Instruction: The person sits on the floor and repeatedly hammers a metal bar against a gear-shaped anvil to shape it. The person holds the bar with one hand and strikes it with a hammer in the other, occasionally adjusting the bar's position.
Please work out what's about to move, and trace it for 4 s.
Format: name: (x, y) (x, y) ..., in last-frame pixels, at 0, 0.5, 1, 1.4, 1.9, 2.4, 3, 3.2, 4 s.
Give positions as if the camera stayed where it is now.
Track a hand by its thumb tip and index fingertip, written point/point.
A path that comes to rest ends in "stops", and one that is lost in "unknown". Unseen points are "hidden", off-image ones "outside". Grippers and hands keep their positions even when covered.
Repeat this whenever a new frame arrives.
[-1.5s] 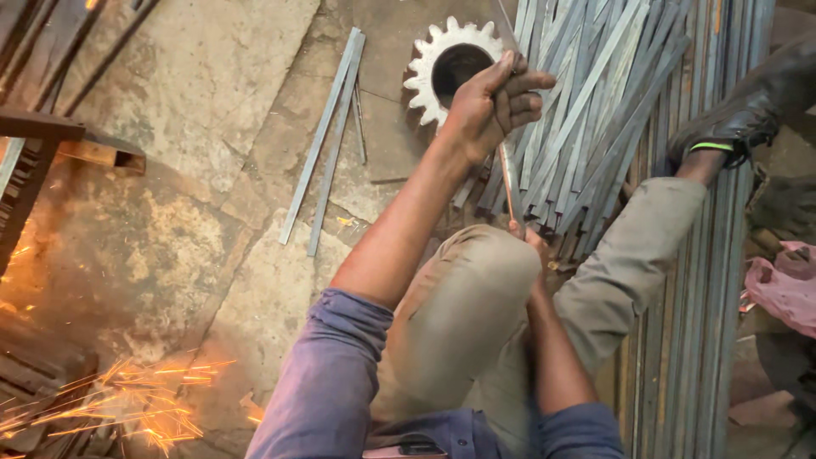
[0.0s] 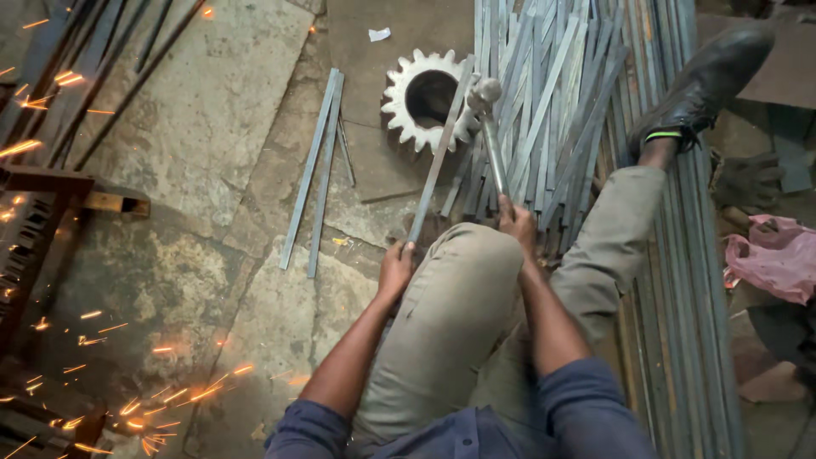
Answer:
metal hammer: (491, 138) (489, 170) (491, 175) (499, 154) (485, 127) (490, 176) (489, 177) (487, 167) (630, 96)
flat steel bar: (441, 150) (473, 51) (485, 37) (451, 90) (433, 153) (470, 56) (479, 34) (472, 46) (456, 75)
left hand: (411, 240)/(412, 244) (474, 102)/(494, 103) (482, 69)/(511, 75) (434, 174)/(436, 191) (400, 245)/(403, 261) (467, 110)/(485, 111) (479, 60)/(521, 57) (469, 75)/(499, 80) (437, 148)/(438, 172)
right hand: (501, 196)/(507, 219) (498, 210)/(500, 230) (500, 209)/(500, 231) (510, 213)/(499, 233) (497, 183)/(498, 197) (498, 209)/(500, 229) (497, 208)/(500, 228) (499, 210)/(496, 230) (567, 192)/(543, 189)

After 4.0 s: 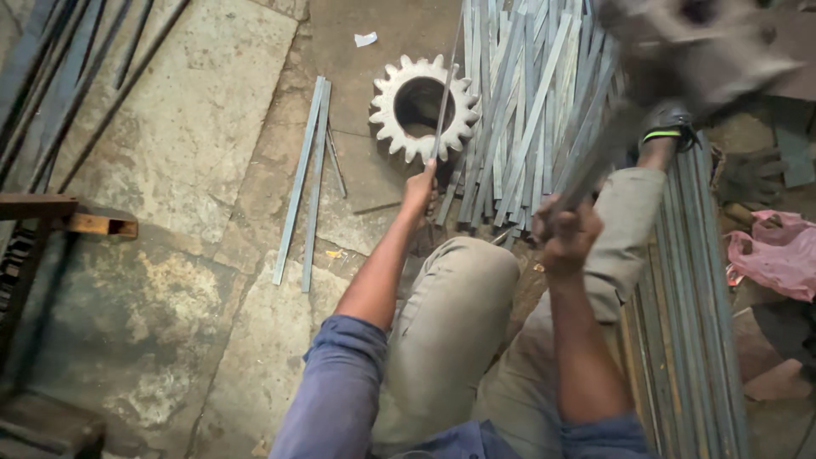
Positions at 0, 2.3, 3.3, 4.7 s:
metal hammer: (631, 115) hidden (505, 172) (639, 419)
flat steel bar: (318, 187) (307, 158) (300, 157) (334, 251)
left hand: (431, 162)/(433, 187) (305, 196)/(303, 190) (305, 233)/(296, 230) (233, 378)/(295, 353)
right hand: (567, 219)/(542, 212) (808, 312)/(772, 325) (514, 212)/(524, 220) outside

